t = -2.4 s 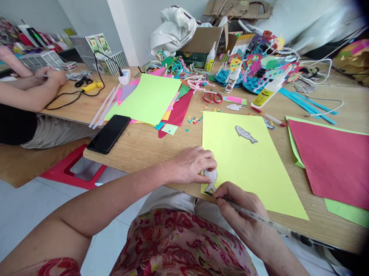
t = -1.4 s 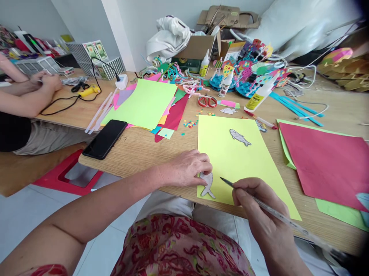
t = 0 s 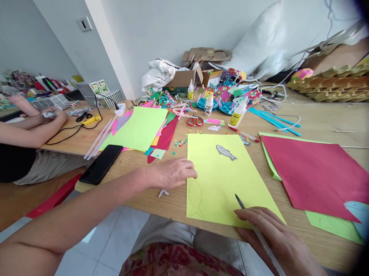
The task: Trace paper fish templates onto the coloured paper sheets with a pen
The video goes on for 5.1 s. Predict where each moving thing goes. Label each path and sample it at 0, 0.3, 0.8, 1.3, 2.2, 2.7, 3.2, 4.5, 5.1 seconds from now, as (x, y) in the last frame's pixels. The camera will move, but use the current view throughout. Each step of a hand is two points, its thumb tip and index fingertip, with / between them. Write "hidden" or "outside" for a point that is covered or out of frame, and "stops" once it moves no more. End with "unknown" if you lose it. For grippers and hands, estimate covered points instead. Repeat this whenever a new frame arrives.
clear pen with black ends: (259, 234) (267, 225) (243, 160) (234, 156) (230, 155) (231, 154) (231, 153) (237, 194) (232, 194)
striped paper fish template with fins: (225, 153) (225, 153) (225, 153) (224, 151) (222, 151) (223, 152) (224, 151) (223, 183) (222, 183)
yellow paper sheet: (225, 175) (225, 175) (225, 175) (225, 175) (221, 180) (221, 178) (222, 176) (226, 161) (226, 160)
left hand: (182, 178)/(192, 181) (187, 181)/(196, 182) (186, 194)/(202, 182) (189, 173)/(198, 176) (196, 141)/(196, 136) (196, 142)/(196, 136) (198, 136)/(201, 132) (203, 165)/(210, 172) (205, 176)/(218, 182)
right hand: (242, 226)/(233, 215) (258, 221)/(248, 212) (236, 156)/(232, 150) (232, 153)/(227, 148) (228, 154)/(225, 146) (226, 154)/(225, 146) (229, 154)/(227, 145) (227, 188)/(227, 177) (227, 189)/(224, 177)

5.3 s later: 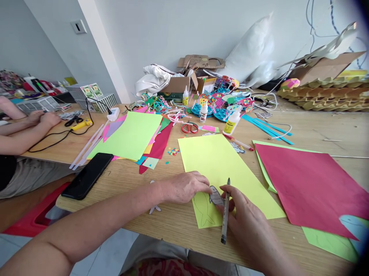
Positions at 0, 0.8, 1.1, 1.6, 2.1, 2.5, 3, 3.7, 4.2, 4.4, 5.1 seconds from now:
clear pen with black ends: (226, 210) (232, 224) (236, 225) (240, 229) (239, 229) (239, 230) (239, 230) (274, 236) (249, 205) (246, 204) (245, 205)
left hand: (201, 189)/(213, 196) (199, 189)/(212, 196) (195, 190)/(212, 196) (195, 190)/(212, 195) (194, 190)/(212, 196) (195, 179)/(210, 180) (192, 187)/(214, 196) (205, 187)/(213, 198) stops
right hand: (223, 202)/(218, 190) (227, 214)/(219, 203) (230, 216)/(221, 205) (234, 217)/(225, 208) (234, 216)/(223, 208) (234, 216)/(223, 209) (233, 216)/(222, 208) (235, 206)/(232, 212) (220, 202)/(219, 205) stops

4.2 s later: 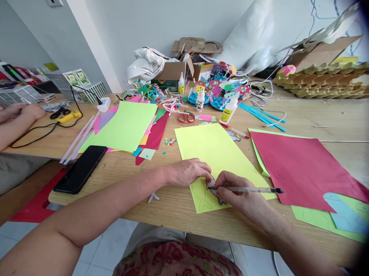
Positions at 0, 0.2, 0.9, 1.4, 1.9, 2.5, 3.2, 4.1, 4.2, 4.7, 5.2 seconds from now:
clear pen with black ends: (245, 189) (243, 189) (242, 189) (242, 189) (242, 187) (241, 188) (240, 187) (251, 207) (250, 206) (249, 203) (243, 181)
left hand: (202, 175)/(211, 184) (202, 176)/(210, 184) (201, 175)/(210, 183) (201, 174)/(210, 185) (202, 174)/(210, 184) (201, 173)/(211, 184) (199, 172)/(212, 179) (200, 171)/(211, 178) (200, 172)/(210, 180) (215, 204)/(213, 198) (215, 206)/(215, 195)
right hand: (218, 188)/(217, 191) (219, 189)/(216, 191) (217, 189)/(215, 192) (215, 186)/(215, 189) (217, 185)/(216, 187) (216, 185)/(215, 187) (215, 182)/(214, 183) (225, 185)/(224, 186) (225, 185)/(223, 186) (224, 185)/(222, 187) (218, 179)/(218, 179)

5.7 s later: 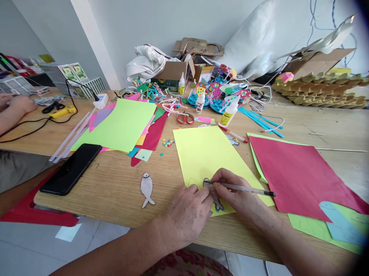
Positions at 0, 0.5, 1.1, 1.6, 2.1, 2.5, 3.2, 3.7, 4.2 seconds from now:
clear pen with black ends: (240, 188) (239, 189) (239, 187) (240, 185) (242, 187) (246, 190) (255, 202) (255, 204) (258, 208)
right hand: (215, 184)/(214, 186) (214, 185)/(213, 186) (215, 183)/(214, 184) (217, 182)/(215, 182) (218, 182)/(217, 183) (220, 185)/(220, 185) (228, 193)/(228, 195) (228, 194)/(225, 195) (232, 198)/(230, 200)

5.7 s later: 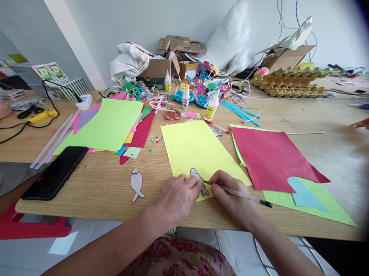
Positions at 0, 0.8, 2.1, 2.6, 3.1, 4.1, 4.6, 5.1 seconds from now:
clear pen with black ends: (237, 193) (239, 195) (244, 201) (247, 206) (251, 212) (250, 211) (246, 208) (246, 212)
left hand: (196, 192)/(201, 185) (194, 192)/(199, 188) (196, 195)/(202, 189) (195, 197)/(204, 193) stops
right hand: (215, 184)/(213, 187) (215, 186)/(213, 189) (219, 192)/(217, 194) (223, 197)/(221, 199) (224, 200)/(222, 204) (222, 200)/(220, 204) (220, 197)/(216, 201) (218, 199)/(216, 203)

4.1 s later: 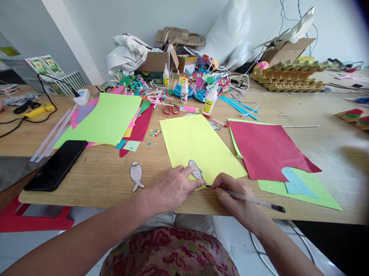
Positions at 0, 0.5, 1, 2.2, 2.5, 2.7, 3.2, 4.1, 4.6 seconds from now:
clear pen with black ends: (244, 197) (241, 194) (241, 198) (242, 200) (240, 200) (240, 199) (239, 195) (234, 188) (232, 183)
left hand: (193, 186)/(203, 184) (193, 186)/(202, 183) (190, 185)/(202, 184) (190, 186)/(201, 184) (190, 186)/(201, 184) (189, 185)/(200, 184) (190, 181)/(198, 181) (188, 181)/(200, 181) (181, 180)/(199, 175)
right hand: (218, 188)/(216, 192) (216, 186)/(213, 189) (215, 188)/(213, 191) (213, 190)/(212, 195) (212, 189)/(211, 193) (211, 188)/(210, 193) (211, 187)/(210, 191) (210, 182)/(208, 185) (208, 181)/(207, 183)

